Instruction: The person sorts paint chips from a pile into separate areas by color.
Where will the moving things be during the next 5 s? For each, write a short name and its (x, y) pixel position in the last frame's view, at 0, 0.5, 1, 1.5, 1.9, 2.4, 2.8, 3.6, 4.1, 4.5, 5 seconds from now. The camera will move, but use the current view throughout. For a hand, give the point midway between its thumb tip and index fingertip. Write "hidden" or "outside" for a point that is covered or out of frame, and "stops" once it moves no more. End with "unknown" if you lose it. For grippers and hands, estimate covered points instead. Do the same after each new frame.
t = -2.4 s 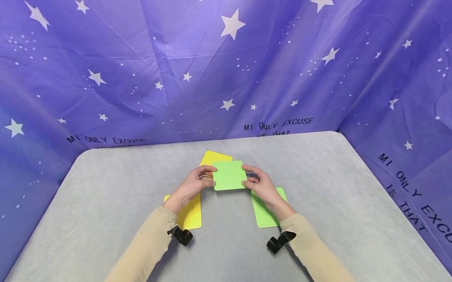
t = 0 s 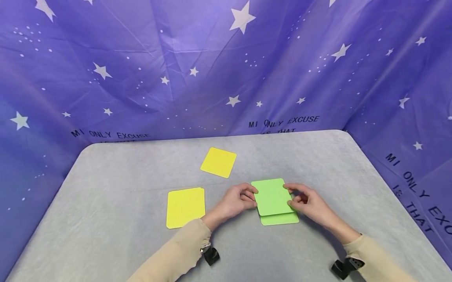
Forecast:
yellow square paint chip: (219, 162) (219, 162) (219, 162) (219, 162) (219, 162) (219, 162) (219, 162) (220, 163) (220, 169) (223, 171) (222, 178)
left hand: (261, 201) (262, 205) (255, 202) (236, 188) (224, 177) (211, 166) (206, 159) (209, 160) (209, 167) (212, 170) (211, 178)
right hand: (290, 195) (292, 199) (292, 201) (286, 194) (273, 187) (255, 183) (242, 177) (234, 168) (236, 172) (237, 173) (237, 181)

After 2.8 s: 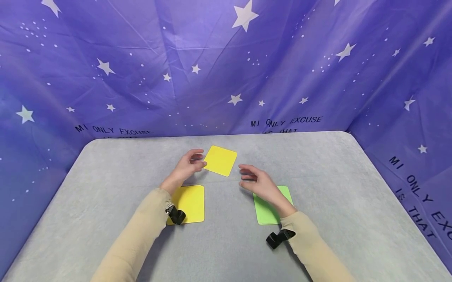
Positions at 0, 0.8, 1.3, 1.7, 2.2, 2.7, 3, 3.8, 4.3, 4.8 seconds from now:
yellow square paint chip: (220, 161) (220, 162) (221, 167) (223, 169) (222, 176) (217, 183) (212, 187) (195, 196) (187, 204) (184, 206)
left hand: (207, 157) (210, 158) (210, 166) (213, 169) (211, 176) (206, 183) (200, 187) (182, 197) (174, 204) (171, 205)
right hand: (243, 176) (234, 167) (236, 171) (238, 172) (237, 180) (233, 186) (227, 189) (212, 197) (205, 202) (203, 205)

